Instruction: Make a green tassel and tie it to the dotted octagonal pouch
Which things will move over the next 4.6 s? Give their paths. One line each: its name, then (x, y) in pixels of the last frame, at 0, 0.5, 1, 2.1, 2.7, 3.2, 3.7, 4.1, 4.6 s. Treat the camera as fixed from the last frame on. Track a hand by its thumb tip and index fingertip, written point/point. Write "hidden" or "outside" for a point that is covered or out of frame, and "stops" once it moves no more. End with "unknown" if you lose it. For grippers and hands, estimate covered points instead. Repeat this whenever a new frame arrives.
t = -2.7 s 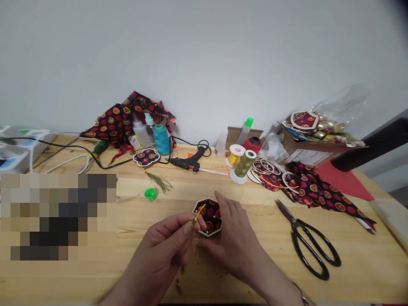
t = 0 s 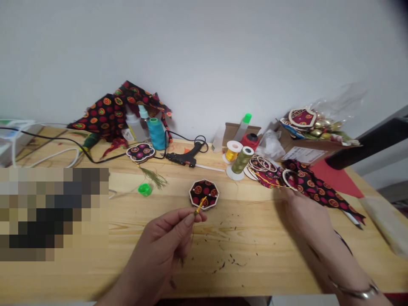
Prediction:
green tassel with yellow loop: (196, 213) (205, 218) (210, 225) (216, 233) (215, 234) (216, 233) (219, 234) stops
thin green thread strand: hidden (259, 191) (227, 206) (225, 211) (226, 213) (228, 213) (231, 215) stops
left hand: (197, 212)/(202, 215) (204, 216)/(211, 223) (212, 225)/(219, 229) (213, 231)/(219, 246) (214, 233)/(210, 259) (215, 232)/(209, 256) (218, 233)/(212, 261) (220, 236)/(213, 263) (215, 237)/(218, 260)
right hand: (290, 197)/(283, 191) (264, 197)/(252, 191) (207, 237)/(202, 214) (218, 229)/(212, 235) (216, 234)/(215, 236) (215, 234)/(213, 236) (218, 232)/(216, 238) stops

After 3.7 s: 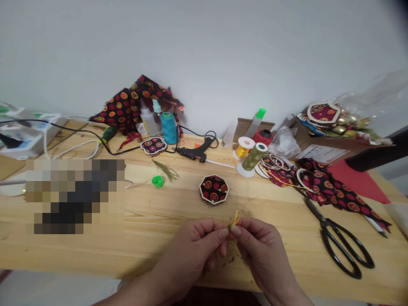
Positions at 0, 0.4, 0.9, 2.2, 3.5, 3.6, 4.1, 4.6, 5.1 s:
green tassel with yellow loop: (231, 229) (231, 230) (231, 229) (225, 225) (229, 229) (227, 228) (226, 227) (223, 226) (239, 261)
thin green thread strand: (244, 211) (245, 212) (245, 211) (241, 220) (244, 221) (243, 220) (242, 226) (243, 222) (245, 218)
left hand: (231, 227)/(224, 253) (232, 230)/(225, 255) (227, 231)/(230, 254) (218, 228)/(224, 245) (222, 232)/(225, 251) (222, 230)/(225, 249) (219, 230)/(222, 249) (218, 225)/(219, 245) (231, 257)/(235, 280)
right hand: (230, 226)/(227, 232) (232, 228)/(229, 232) (230, 226)/(227, 230) (229, 253)/(218, 260) (233, 252)/(223, 251) (233, 253)/(222, 245) (234, 255)/(219, 255) (236, 251)/(223, 257) (242, 236)/(235, 247)

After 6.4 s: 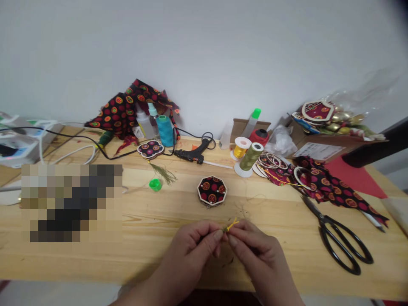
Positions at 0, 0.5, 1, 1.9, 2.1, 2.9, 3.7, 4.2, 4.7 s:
green tassel with yellow loop: (226, 230) (227, 229) (222, 236) (228, 235) (229, 235) (221, 227) (228, 240) (231, 247) (222, 230)
thin green thread strand: (243, 212) (243, 216) (242, 217) (244, 219) (245, 219) (241, 220) (244, 222) (240, 216) (239, 219)
left hand: (222, 230)/(218, 254) (223, 230)/(218, 255) (221, 224)/(225, 251) (227, 238)/(220, 253) (228, 240)/(221, 254) (219, 228)/(217, 238) (221, 243)/(227, 253) (225, 248)/(223, 256) (217, 233)/(215, 242)
right hand: (227, 237)/(218, 237) (223, 234)/(218, 240) (223, 231)/(221, 248) (226, 235)/(222, 231) (227, 236)/(222, 230) (226, 247)/(217, 236) (236, 252)/(229, 256) (232, 236)/(230, 248) (231, 252)/(219, 244)

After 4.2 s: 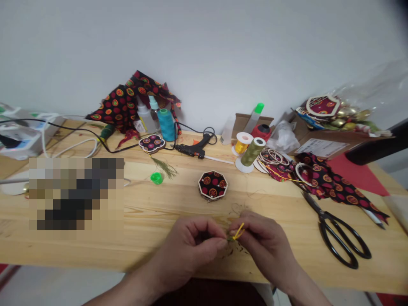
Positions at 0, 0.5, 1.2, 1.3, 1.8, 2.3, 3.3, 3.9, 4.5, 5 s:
green tassel with yellow loop: (231, 239) (222, 223) (220, 219) (222, 222) (236, 247) (229, 230) (224, 228) (234, 245) (225, 227) (227, 231)
thin green thread strand: (240, 210) (240, 213) (241, 214) (241, 215) (242, 212) (244, 214) (242, 216) (243, 214) (246, 218) (247, 220)
left hand: (225, 240)/(223, 247) (217, 225)/(215, 234) (217, 222)/(217, 230) (217, 224)/(219, 233) (228, 247)/(236, 257) (222, 232)/(226, 237) (218, 229)/(221, 240) (226, 246)/(227, 255) (216, 229)/(221, 239) (219, 233)/(226, 244)
right hand: (232, 228)/(230, 239) (231, 244)/(219, 236) (232, 244)/(220, 249) (233, 244)/(221, 247) (240, 232)/(232, 240) (234, 235)/(226, 244) (237, 249)/(224, 250) (235, 238)/(235, 253) (234, 249)/(223, 255) (242, 246)/(230, 247)

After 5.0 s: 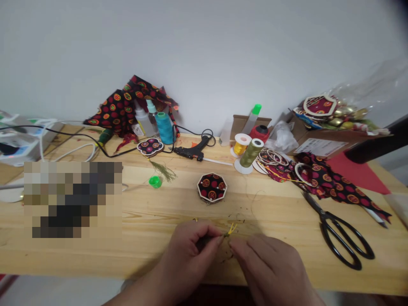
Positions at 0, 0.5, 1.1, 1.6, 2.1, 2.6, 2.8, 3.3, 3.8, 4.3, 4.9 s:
green tassel with yellow loop: (226, 235) (235, 257) (224, 230) (223, 229) (229, 255) (226, 234) (224, 229) (224, 230) (235, 260) (225, 226) (227, 227)
thin green thread strand: (246, 223) (242, 219) (242, 221) (243, 221) (248, 221) (252, 220) (252, 220) (252, 221) (254, 215) (255, 212) (254, 212)
left hand: (219, 237)/(226, 248) (227, 254)/(235, 265) (218, 232)/(219, 242) (215, 230)/(220, 240) (228, 251)/(239, 264) (221, 235)/(220, 245) (218, 231)/(219, 240) (216, 230)/(221, 240) (227, 257)/(235, 268) (219, 229)/(222, 236) (222, 231)/(225, 241)
right hand: (242, 250)/(230, 251) (241, 240)/(231, 248) (230, 249)/(216, 249) (233, 253)/(221, 257) (240, 245)/(230, 249) (229, 240)/(222, 250) (230, 249)/(218, 247) (234, 252)/(224, 261) (236, 245)/(230, 256) (228, 235)/(218, 235) (223, 228)/(220, 229)

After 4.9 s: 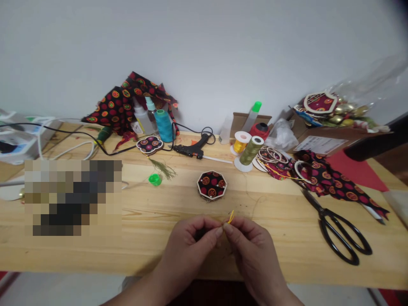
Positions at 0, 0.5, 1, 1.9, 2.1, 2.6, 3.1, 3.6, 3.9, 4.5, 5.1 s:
green tassel with yellow loop: (227, 224) (235, 231) (232, 230) (231, 229) (230, 227) (222, 219) (223, 221) (222, 221) (229, 236) (225, 223) (223, 221)
left hand: (222, 228)/(225, 238) (188, 202)/(197, 181) (231, 227)/(239, 244) (231, 232)/(227, 241) (228, 227)/(224, 241) (221, 220)/(219, 237) (219, 222)/(218, 233) (217, 222)/(219, 232) (224, 236)/(231, 249) (221, 225)/(221, 237) (217, 222)/(222, 230)
right hand: (223, 225)/(220, 226) (234, 227)/(231, 231) (230, 232)/(223, 232) (225, 229)/(224, 224) (226, 228)/(223, 220) (228, 238)/(217, 236) (229, 243)/(217, 242) (231, 244)/(220, 255) (238, 246)/(228, 252) (227, 235)/(217, 241) (228, 244)/(218, 254)

